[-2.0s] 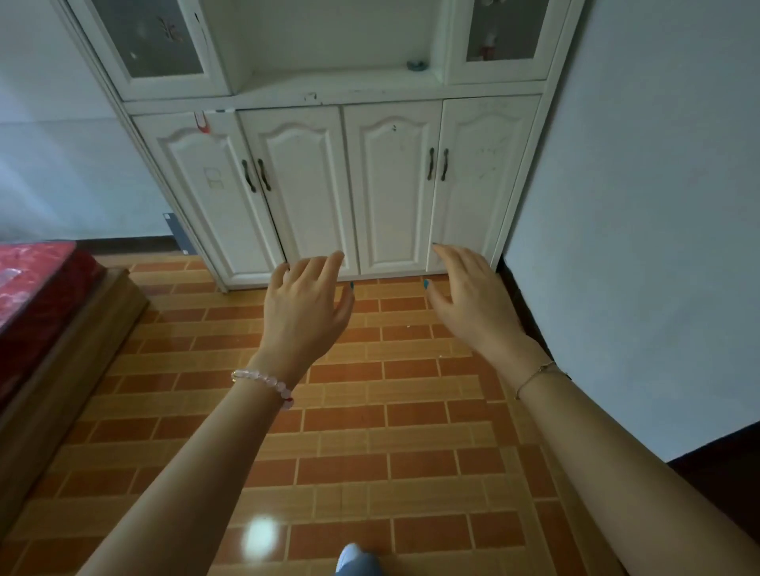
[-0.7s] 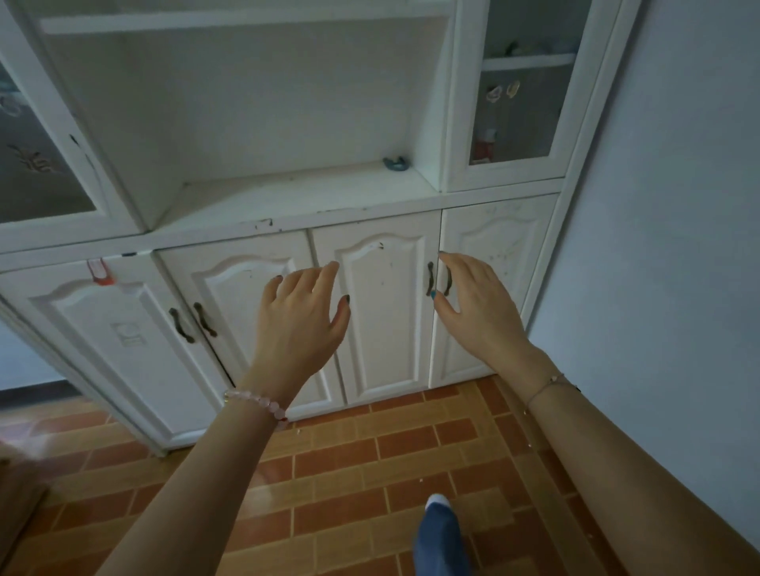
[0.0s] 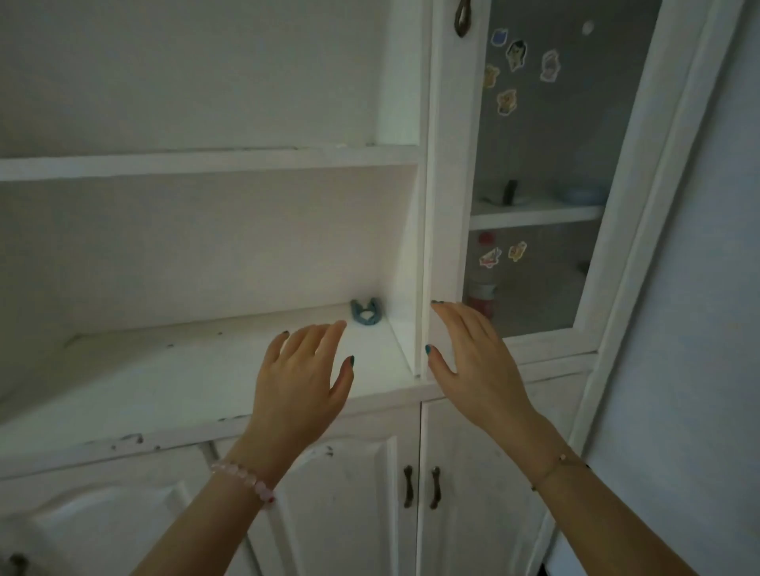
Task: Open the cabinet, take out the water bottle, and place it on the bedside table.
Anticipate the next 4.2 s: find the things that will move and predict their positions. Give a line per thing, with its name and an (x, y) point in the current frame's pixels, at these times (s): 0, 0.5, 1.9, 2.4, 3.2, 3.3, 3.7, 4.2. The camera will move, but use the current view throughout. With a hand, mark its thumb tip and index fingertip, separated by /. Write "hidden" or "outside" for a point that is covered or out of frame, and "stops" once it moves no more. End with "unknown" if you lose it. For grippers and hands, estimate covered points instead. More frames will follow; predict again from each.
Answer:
white-framed glass cabinet door: (552, 148) (552, 148) outside outside outside outside outside outside
left hand: (345, 357)/(336, 331) (370, 293)/(364, 273) (369, 240)/(368, 224) (343, 258)/(345, 241) (486, 299)/(466, 277) (536, 313)/(513, 292) (610, 390)/(576, 355) (725, 378)/(674, 342)
right hand: (432, 343)/(436, 306) (457, 225)/(453, 195) (488, 26)/(471, 7) (492, 40)/(479, 29) outside outside outside outside

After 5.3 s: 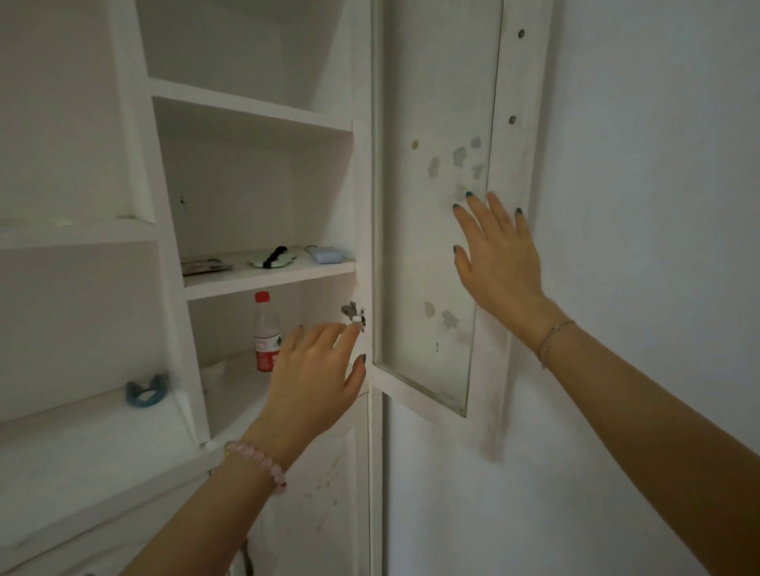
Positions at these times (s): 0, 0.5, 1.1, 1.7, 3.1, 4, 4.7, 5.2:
white-framed glass cabinet door: (442, 166) (372, 284) (372, 284) (372, 284) (372, 284) (372, 284) (372, 284) hidden
water bottle with red cap: (266, 334) (266, 334) (266, 334) (266, 334) (306, 349) (284, 412) (282, 474) outside
left hand: (358, 358)/(349, 342) (307, 356)/(304, 333) (243, 402)/(246, 382) (265, 366)/(258, 358) (284, 350)/(283, 337) (240, 380)/(263, 375) (227, 459)/(250, 441) outside
right hand: (461, 249)/(463, 211) (415, 317)/(423, 281) (334, 359)/(345, 331) (305, 344)/(308, 323) (295, 377)/(305, 362) (274, 452)/(294, 422) (280, 530)/(281, 480) outside

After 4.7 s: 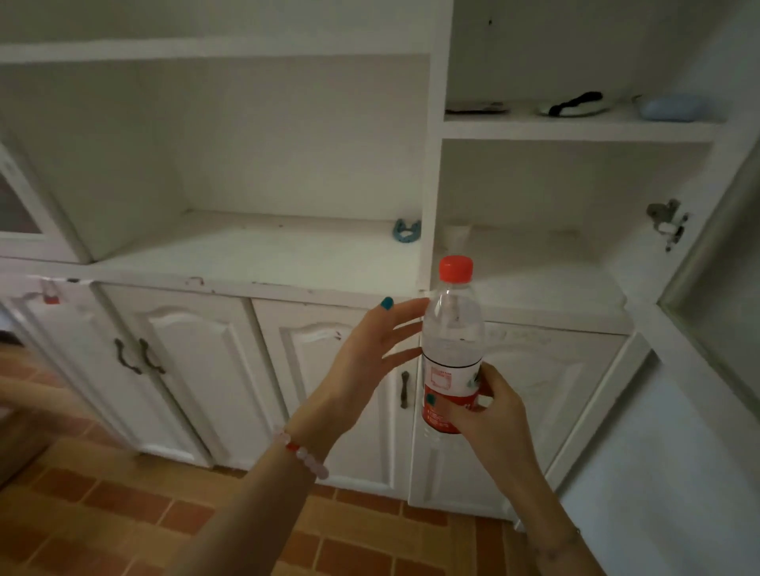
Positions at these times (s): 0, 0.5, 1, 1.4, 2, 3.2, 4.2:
water bottle with red cap: (452, 353) (216, 443) hidden hidden hidden hidden hidden
left hand: (394, 303)/(429, 302) (44, 461)/(137, 413) unknown
right hand: (429, 398)/(454, 358) (200, 519)/(221, 449) unknown

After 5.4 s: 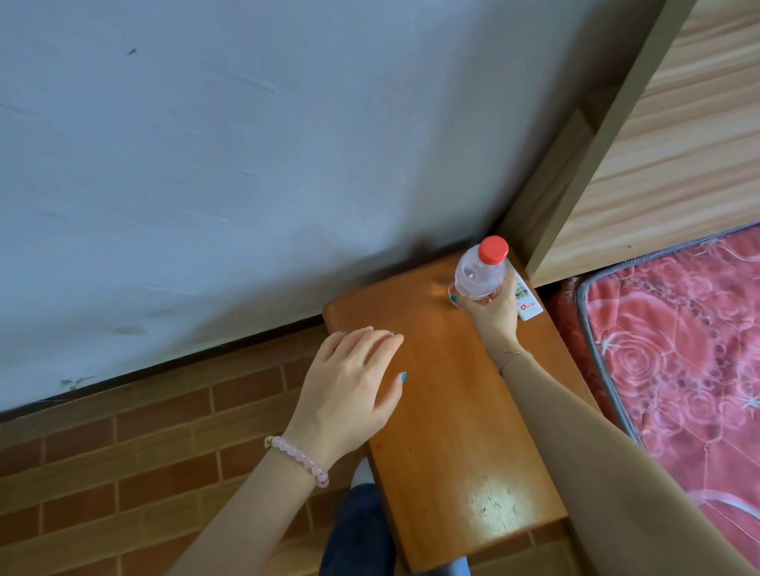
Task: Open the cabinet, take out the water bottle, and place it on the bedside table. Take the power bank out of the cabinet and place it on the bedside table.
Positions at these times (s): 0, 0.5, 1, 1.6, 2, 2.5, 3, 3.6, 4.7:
left hand: (399, 372)/(394, 343) (416, 391)/(400, 340) (500, 563)/(494, 420) unknown
right hand: (454, 290)/(493, 264) (525, 336)/(547, 298) outside unknown

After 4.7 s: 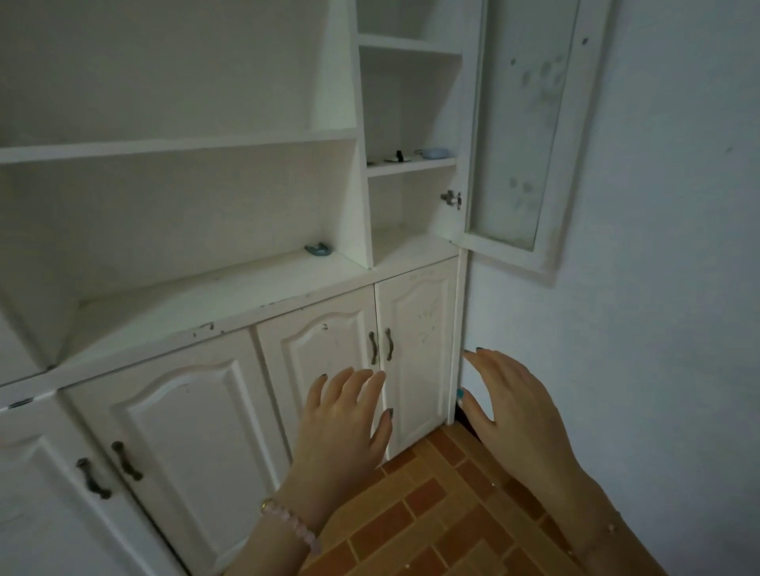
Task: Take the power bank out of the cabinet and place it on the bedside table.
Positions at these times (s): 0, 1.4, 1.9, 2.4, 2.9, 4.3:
light blue power bank with loop strap: (435, 153) (435, 153) (434, 149) (435, 150) (451, 167) (412, 241)
left hand: (388, 410)/(378, 385) (411, 216)/(408, 210) (416, 212)/(411, 208) (418, 214)/(413, 210) (431, 189)/(433, 187) (391, 235)/(395, 239)
right hand: (463, 389)/(466, 357) (438, 184)/(439, 174) (426, 152)/(443, 142) (428, 156)/(443, 149) (445, 177)/(464, 158) (408, 261)/(412, 238)

